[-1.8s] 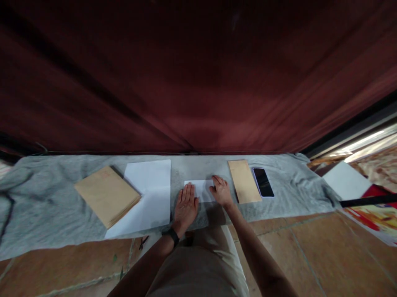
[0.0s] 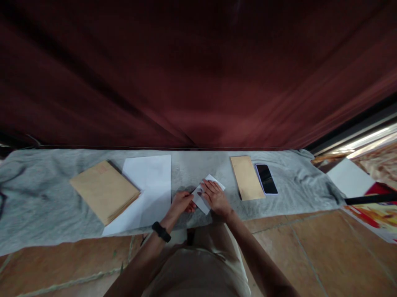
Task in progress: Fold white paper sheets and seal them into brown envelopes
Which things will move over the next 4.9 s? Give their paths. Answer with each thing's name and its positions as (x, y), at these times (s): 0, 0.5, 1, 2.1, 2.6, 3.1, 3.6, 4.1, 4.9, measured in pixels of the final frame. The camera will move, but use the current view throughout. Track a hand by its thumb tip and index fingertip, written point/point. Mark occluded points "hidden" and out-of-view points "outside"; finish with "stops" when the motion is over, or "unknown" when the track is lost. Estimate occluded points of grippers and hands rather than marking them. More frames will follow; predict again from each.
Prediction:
left hand: (197, 196)/(195, 200) (197, 192)/(196, 199) (194, 189)/(194, 190) (207, 203)/(207, 190) (207, 204)/(204, 189) (207, 207)/(206, 193) (201, 224)/(203, 207) (206, 206)/(207, 193) (196, 201)/(194, 188)
right hand: (205, 195)/(201, 186) (201, 207)/(201, 191) (222, 191)/(216, 192) (210, 200)/(209, 188) (214, 210)/(215, 196) (218, 220)/(217, 205) (218, 221)/(217, 205) (212, 210)/(208, 198) (201, 218)/(201, 203)

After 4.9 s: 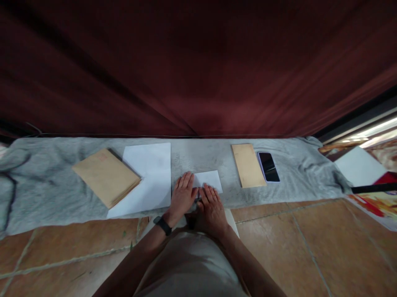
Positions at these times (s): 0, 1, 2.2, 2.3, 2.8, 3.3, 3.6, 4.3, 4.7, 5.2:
left hand: (195, 188)/(194, 176) (195, 176)/(193, 178) (193, 183)/(191, 171) (193, 183)/(193, 172) (203, 193)/(203, 182) (207, 201)/(207, 184) (205, 203)/(205, 186) (202, 190)/(201, 177) (199, 191)/(196, 177) (194, 208)/(193, 192)
right hand: (200, 204)/(200, 190) (210, 199)/(205, 184) (221, 189)/(220, 185) (221, 189)/(220, 185) (222, 188)/(221, 185) (212, 190)/(208, 180) (207, 191)/(204, 181) (207, 190)/(207, 179) (207, 190)/(207, 179) (204, 193)/(205, 180)

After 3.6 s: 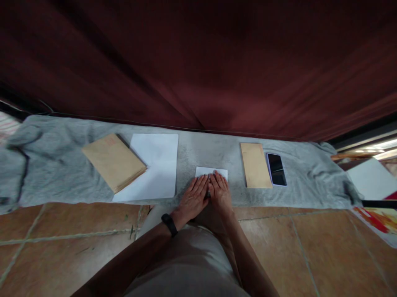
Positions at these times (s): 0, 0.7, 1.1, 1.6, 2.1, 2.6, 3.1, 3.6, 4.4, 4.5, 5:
folded white paper: (212, 178) (212, 179) (211, 179) (205, 180) (197, 183) (195, 185) (197, 185) (201, 189) (190, 191) stops
brown envelope: (115, 163) (115, 163) (115, 163) (115, 163) (116, 163) (114, 163) (87, 172) (164, 171) (187, 175) (194, 172) (192, 182)
left hand: (209, 198)/(210, 182) (206, 185)/(206, 172) (203, 186)/(201, 172) (197, 202)/(197, 186) (110, 171)/(92, 176) (114, 172)/(101, 179) (93, 173)/(90, 180) (171, 181)/(171, 177) (195, 191)/(195, 194) (200, 198)/(199, 206) (194, 204)/(208, 176)
right hand: (211, 186)/(209, 177) (212, 186)/(212, 175) (212, 186)/(212, 175) (209, 189)/(210, 176) (208, 188)/(211, 175) (208, 189)/(211, 176) (208, 188)/(211, 176) (210, 187)/(208, 178) (207, 188)/(206, 186) (210, 187)/(210, 186) (210, 190)/(209, 183)

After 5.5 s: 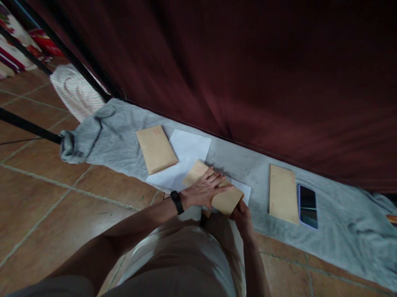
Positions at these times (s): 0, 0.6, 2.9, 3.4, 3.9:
brown envelope: (213, 187) (216, 192) (229, 223) (227, 225) (225, 225)
left hand: (214, 209)/(232, 187) (217, 205)/(238, 193) (226, 209)/(249, 229) (222, 217)/(247, 238) (220, 226)/(245, 247)
right hand: (230, 203)/(231, 195) (245, 208)/(247, 211) unknown

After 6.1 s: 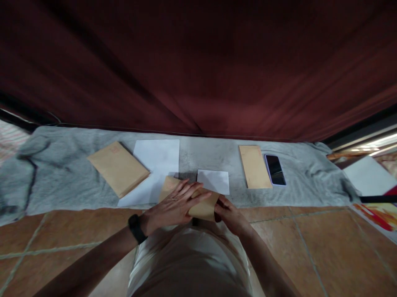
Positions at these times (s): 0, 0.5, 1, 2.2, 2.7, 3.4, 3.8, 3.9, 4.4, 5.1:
folded white paper: (213, 181) (213, 181) (213, 181) (212, 182) (222, 182) (220, 185) (222, 185) (221, 185) (220, 186) (235, 180)
brown envelope: (189, 199) (183, 194) (184, 180) (175, 177) (176, 177) (179, 177) stops
left hand: (191, 214)/(210, 195) (186, 204)/(207, 183) (188, 192)/(202, 167) (182, 186)/(194, 166) (183, 187)/(195, 167) (186, 187)/(199, 167) (186, 187)/(199, 167) (186, 187)/(199, 167) (187, 186)/(202, 170) (190, 187)/(203, 167)
right hand: (211, 205)/(206, 197) (211, 206)/(207, 204) (215, 199)/(208, 194) (221, 184)/(229, 180) (232, 184)/(232, 185) (235, 187)/(231, 184) (236, 186)/(231, 186) (234, 187)/(230, 191) (233, 189)/(230, 194) (245, 186)/(241, 185)

